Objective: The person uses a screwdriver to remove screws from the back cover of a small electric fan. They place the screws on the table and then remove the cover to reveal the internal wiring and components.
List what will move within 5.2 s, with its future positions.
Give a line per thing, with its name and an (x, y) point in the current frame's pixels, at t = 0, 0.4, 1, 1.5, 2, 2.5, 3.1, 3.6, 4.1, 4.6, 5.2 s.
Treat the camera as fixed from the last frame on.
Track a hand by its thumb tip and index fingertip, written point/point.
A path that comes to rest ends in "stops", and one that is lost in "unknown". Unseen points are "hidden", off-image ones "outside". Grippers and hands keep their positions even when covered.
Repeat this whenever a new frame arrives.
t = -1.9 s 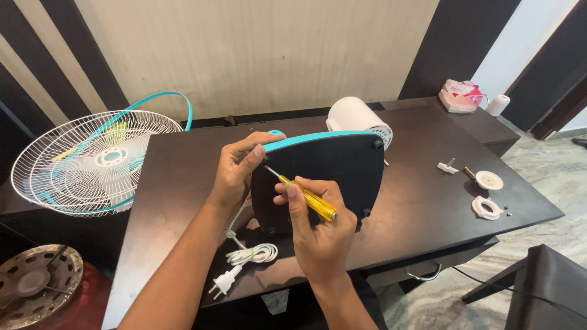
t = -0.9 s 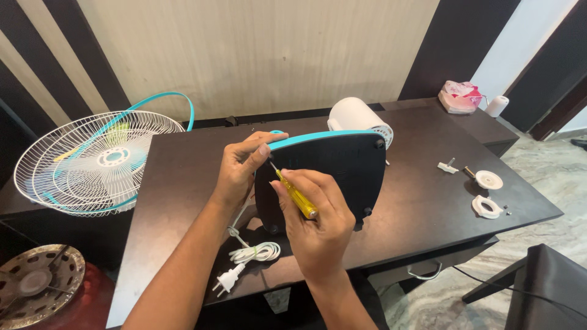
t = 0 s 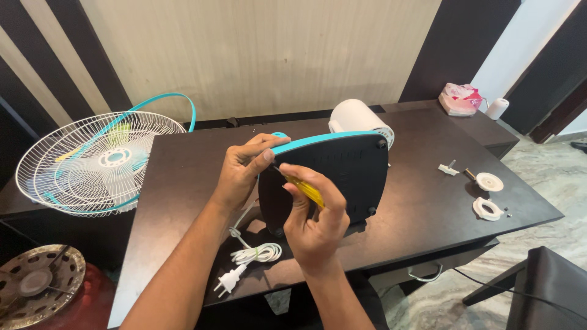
yellow-handled screwdriver: (303, 187) (304, 186) (288, 180) (295, 187) (294, 188) (292, 187) (297, 187) stops
right hand: (287, 181)/(306, 172) (291, 187)/(318, 173) (291, 187)/(293, 185) (289, 196)/(317, 184) (283, 204)/(303, 198) (287, 206)/(301, 196) (290, 210)/(312, 200) (303, 197)/(312, 190) (302, 201)/(308, 195) (302, 201)/(307, 197) (306, 200)/(312, 197)

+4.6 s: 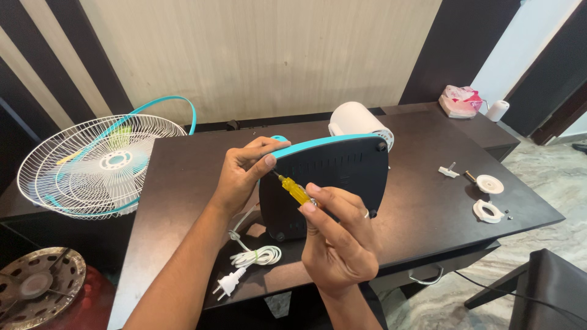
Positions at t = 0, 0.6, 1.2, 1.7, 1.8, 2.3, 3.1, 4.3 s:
right hand: (301, 205)/(306, 202) (305, 204)/(312, 201) (309, 205)/(319, 198) (299, 206)/(321, 199) (302, 204)/(312, 198) (301, 204)/(313, 196) (301, 207)/(307, 200) (275, 175)/(273, 164)

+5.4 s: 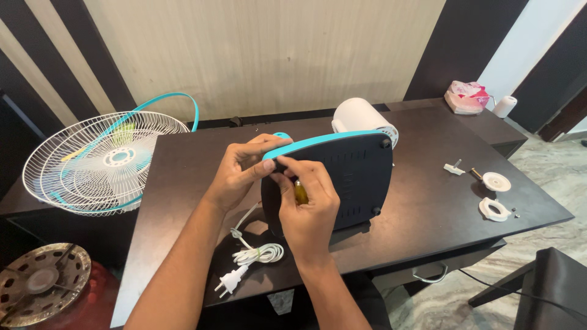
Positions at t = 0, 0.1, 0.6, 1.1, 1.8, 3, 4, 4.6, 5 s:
yellow-handled screwdriver: (301, 193) (304, 192) (307, 184) (309, 185) (307, 188) (295, 187) (294, 193) (304, 195) (298, 227)
black rubber foot with screw: (279, 167) (275, 167) (275, 167) (275, 167) (275, 167) (275, 167) (271, 168) (278, 169) (294, 166)
left hand: (270, 166)/(286, 146) (271, 166)/(286, 146) (270, 165)/(286, 146) (270, 164)/(286, 145) (270, 164)/(287, 146) (270, 164)/(286, 146) (268, 158)/(285, 146) (265, 160)/(285, 145) (266, 151)/(272, 134)
right hand: (276, 172)/(278, 156) (274, 179)/(290, 155) (310, 190)/(330, 177) (303, 196)/(330, 178) (298, 198)/(323, 181) (296, 202)/(308, 193) (275, 174)/(273, 156) (276, 175)/(280, 161) (305, 172)/(290, 169)

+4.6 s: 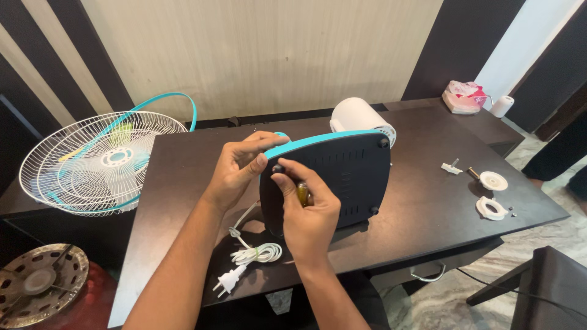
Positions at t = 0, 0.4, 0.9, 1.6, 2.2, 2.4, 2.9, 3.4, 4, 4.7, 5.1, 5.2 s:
yellow-handled screwdriver: (303, 194) (297, 226) (302, 230) (416, 210) (480, 231) (481, 240) (479, 241) (539, 192) (540, 192) (510, 174) (508, 170) (511, 164)
black rubber foot with screw: (277, 169) (293, 166) (300, 167) (415, 184) (486, 206) (481, 216) (489, 219) (544, 190) (526, 189) stops
white round blade cap: (493, 182) (493, 182) (493, 182) (493, 182) (493, 182) (493, 182) (493, 182) (493, 182) (493, 182) (495, 172) (493, 170) (490, 169)
left hand: (264, 159)/(284, 144) (265, 150)/(272, 133) (296, 164)/(293, 157) (397, 192)/(399, 183) (462, 215)/(452, 204) (457, 226)/(452, 214) (458, 238)/(455, 220) (444, 249)/(440, 236) stops
right hand: (276, 174)/(279, 160) (305, 172)/(289, 168) (308, 172)/(291, 166) (390, 197)/(389, 189) (450, 219)/(447, 217) (446, 229)/(445, 225) (453, 229)/(456, 225) (528, 192)/(529, 191) (536, 194)/(532, 184) (492, 174)/(496, 171) (492, 166)/(499, 167) (492, 157)/(499, 159)

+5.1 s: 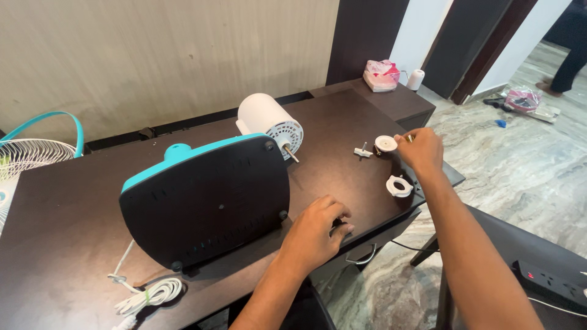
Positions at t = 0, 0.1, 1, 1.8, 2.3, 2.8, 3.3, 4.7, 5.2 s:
yellow-handled screwdriver: (410, 138) (408, 133) (335, 146) (298, 163) (260, 157) (274, 161) (268, 171) (256, 168) (255, 166)
table fan body with black and turquoise base: (209, 197) (209, 197) (209, 197) (174, 214) (164, 189) (165, 201) (180, 194) stops
left hand: (351, 229)/(348, 219) (351, 230)/(347, 219) (175, 230)/(124, 178) (126, 240)/(105, 217) (120, 218)/(84, 197) (183, 146)/(169, 117) (224, 159)/(238, 144) (220, 151)/(238, 145) (220, 152)/(237, 145)
right hand: (397, 137)/(403, 137) (392, 129)/(399, 130) (353, 152)/(338, 141) (296, 158)/(293, 149) (262, 161)/(260, 150) (263, 165)/(269, 151) (255, 170)/(263, 160) (257, 175)/(280, 164) (259, 174)/(278, 165)

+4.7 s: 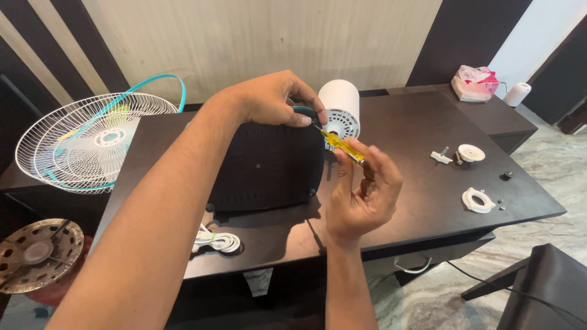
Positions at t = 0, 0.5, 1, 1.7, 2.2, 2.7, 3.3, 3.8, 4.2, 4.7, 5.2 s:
yellow-handled screwdriver: (341, 145) (341, 143) (353, 146) (363, 145) (353, 145) (346, 148) (342, 147) (342, 148) (341, 144) (337, 142) (334, 144)
right hand: (340, 152)/(367, 144) (342, 151)/(364, 145) (362, 153)/(387, 154) (373, 148)/(392, 150) (358, 149)/(381, 154) (348, 148)/(371, 158) (342, 152)/(363, 163) (341, 153)/(358, 162) (340, 152)/(359, 136) (340, 154)/(362, 152) (339, 157)/(351, 151)

